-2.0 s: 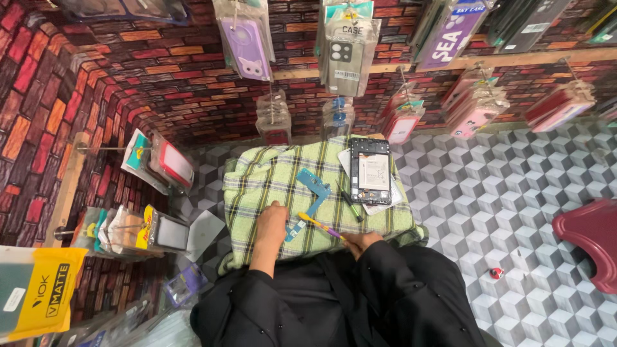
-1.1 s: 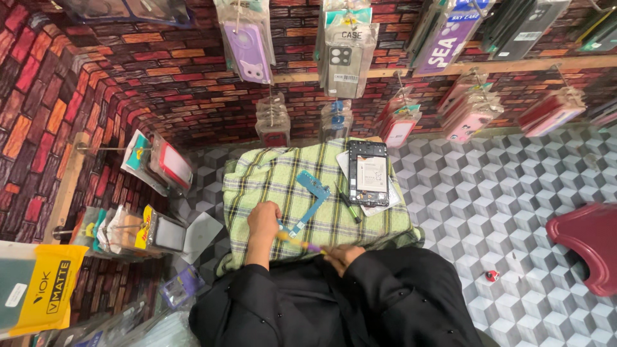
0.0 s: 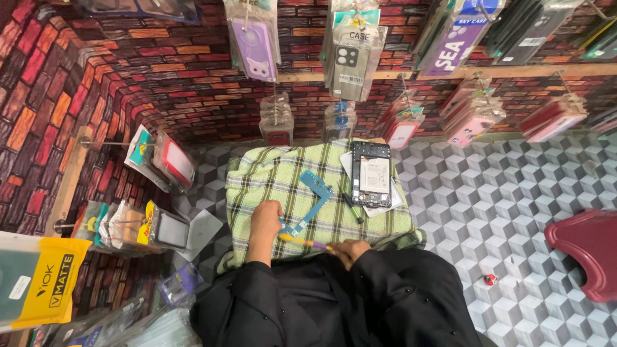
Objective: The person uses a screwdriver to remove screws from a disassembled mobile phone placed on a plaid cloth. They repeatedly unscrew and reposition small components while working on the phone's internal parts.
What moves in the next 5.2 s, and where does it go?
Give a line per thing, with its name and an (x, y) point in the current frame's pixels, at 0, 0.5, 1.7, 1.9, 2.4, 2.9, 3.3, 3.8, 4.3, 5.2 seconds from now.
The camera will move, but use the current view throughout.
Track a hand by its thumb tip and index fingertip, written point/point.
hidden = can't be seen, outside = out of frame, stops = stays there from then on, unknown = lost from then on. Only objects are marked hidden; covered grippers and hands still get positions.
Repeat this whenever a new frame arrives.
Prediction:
yellow and purple toothbrush: (310, 244) (338, 219) (345, 205) (347, 203) (335, 241) (348, 219) (344, 229) (347, 223) (347, 226) (349, 211)
blue phone circuit board: (312, 211) (311, 211) (319, 213) (317, 221) (290, 217) stops
left hand: (276, 222)/(278, 215) (301, 236)/(284, 212) (299, 236)/(299, 227) (298, 233)/(301, 225) (294, 223)/(298, 197) (295, 219)/(302, 217) (296, 225)/(299, 226) stops
right hand: (337, 253)/(328, 243) (357, 233)/(357, 226) (367, 219)/(367, 216) (369, 218)/(368, 215) (362, 240)/(355, 234) (371, 225)/(366, 215) (368, 229)/(363, 224) (371, 226)/(366, 218) (371, 229)/(366, 224) (370, 223)/(368, 214)

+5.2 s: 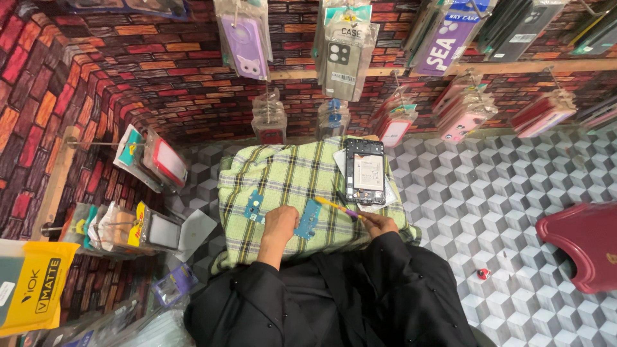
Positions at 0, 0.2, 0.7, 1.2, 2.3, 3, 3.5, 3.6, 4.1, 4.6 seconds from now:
yellow and purple toothbrush: (343, 209) (337, 225) (337, 217) (338, 212) (342, 227) (345, 217) (338, 226) (343, 212) (341, 218) (338, 211)
right hand: (364, 220)/(362, 212) (362, 228)/(356, 225) (362, 225)/(356, 218) (361, 223)/(358, 216) (365, 227)/(360, 222) (367, 222)/(364, 217) (361, 227)/(356, 222) (367, 223)/(364, 216) (366, 223)/(361, 217) (358, 221)/(356, 213)

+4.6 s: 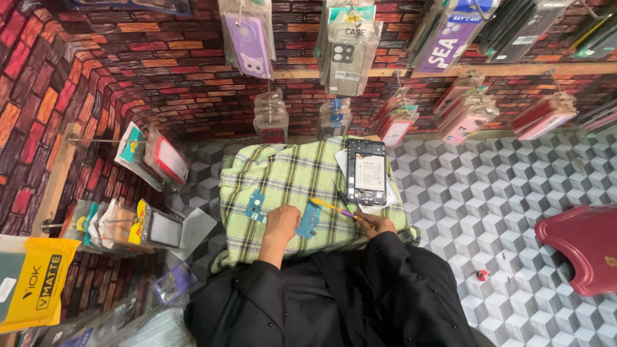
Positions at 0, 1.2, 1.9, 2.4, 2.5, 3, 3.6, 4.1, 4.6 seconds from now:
yellow and purple toothbrush: (339, 210) (346, 225) (360, 191) (351, 199) (351, 200) (340, 210) (334, 222) (334, 225) (331, 227)
blue phone circuit board: (284, 219) (285, 218) (308, 200) (302, 189) (302, 189) (303, 188) (303, 192) stops
left hand: (290, 223)/(295, 223) (289, 224)/(295, 223) (297, 208)/(307, 197) (314, 237)/(303, 215) (316, 236)/(302, 217) (303, 229)/(288, 216) (299, 233)/(288, 214) (308, 227)/(292, 220) (315, 231)/(298, 221)
right hand: (358, 221)/(357, 212) (367, 227)/(363, 220) (380, 207)/(378, 204) (372, 213)/(369, 209) (371, 214)/(369, 210) (363, 225)/(361, 217) (355, 237)/(352, 226) (349, 248)/(350, 242) (346, 247)/(350, 242)

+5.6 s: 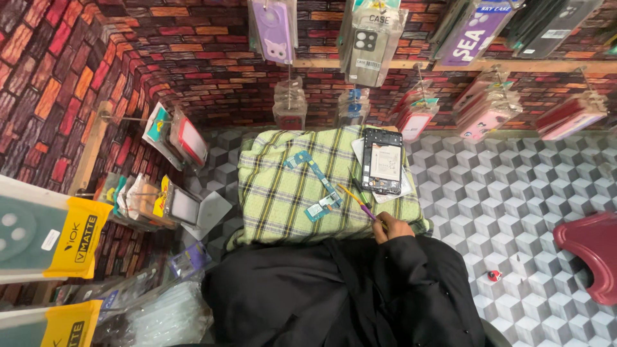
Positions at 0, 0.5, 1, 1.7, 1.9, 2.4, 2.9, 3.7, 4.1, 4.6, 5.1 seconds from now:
yellow and purple toothbrush: (361, 203) (359, 205) (359, 206) (358, 207) (354, 211) (359, 212) (343, 218) (345, 223) (335, 228) stops
left hand: (273, 170)/(268, 141) (285, 172)/(282, 135) (285, 185)/(281, 144) (324, 228)/(322, 188) (342, 230)/(331, 203) (332, 244)/(321, 212) (336, 250)/(323, 219) stops
right hand: (375, 221)/(377, 219) (372, 222)/(375, 219) (373, 222)/(376, 221) (372, 222)/(375, 220) (371, 226)/(373, 222) (378, 229)/(374, 218) (362, 234)/(358, 224) (364, 240)/(357, 226) (355, 241)/(349, 230) stops

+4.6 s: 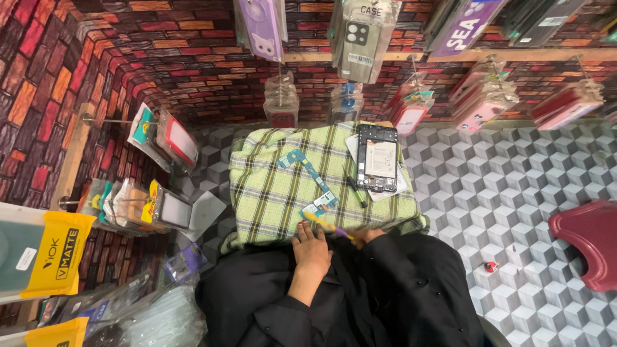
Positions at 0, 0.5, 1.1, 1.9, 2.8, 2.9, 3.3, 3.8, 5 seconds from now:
yellow and purple toothbrush: (333, 227) (332, 230) (339, 219) (352, 208) (344, 217) (344, 218) (342, 219) (338, 216) (336, 220)
blue phone circuit board: (316, 179) (316, 179) (316, 180) (317, 180) (320, 188) (323, 186) (321, 189) (313, 203) (316, 203)
left hand: (331, 253)/(317, 224) (331, 253)/(316, 224) (331, 250)/(317, 224) (317, 216)/(316, 197) (291, 212)/(296, 204) (288, 211)/(293, 201) (304, 222)/(306, 206) (295, 223)/(290, 196) (291, 220)/(284, 190)
right hand: (356, 244)/(348, 230) (354, 243)/(347, 230) (360, 235)/(356, 224) (369, 229)/(367, 218) (368, 229)/(361, 220) (368, 230)/(361, 220) (364, 233)/(358, 221) (359, 232)/(358, 223) (359, 236)/(357, 227)

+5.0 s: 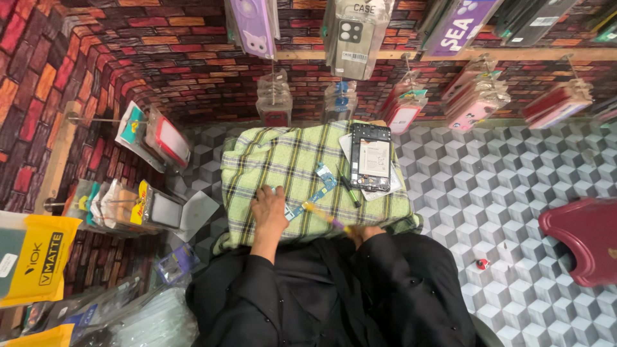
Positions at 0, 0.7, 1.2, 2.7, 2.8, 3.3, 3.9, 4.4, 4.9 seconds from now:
yellow and purple toothbrush: (330, 219) (337, 213) (337, 218) (346, 214) (351, 210) (350, 208) (345, 214) stops
blue phone circuit board: (308, 203) (304, 206) (287, 207) (280, 203) stops
left hand: (283, 220)/(277, 190) (277, 218)/(276, 192) (263, 198)/(271, 181) (294, 211)/(301, 213) stops
right hand: (353, 235)/(350, 226) (357, 231)/(356, 223) (363, 232)/(358, 220) (373, 218)/(371, 213) (377, 214)/(375, 210) (377, 217)/(374, 210) (370, 223)/(368, 215) (372, 216)/(370, 212) (370, 217)/(368, 212)

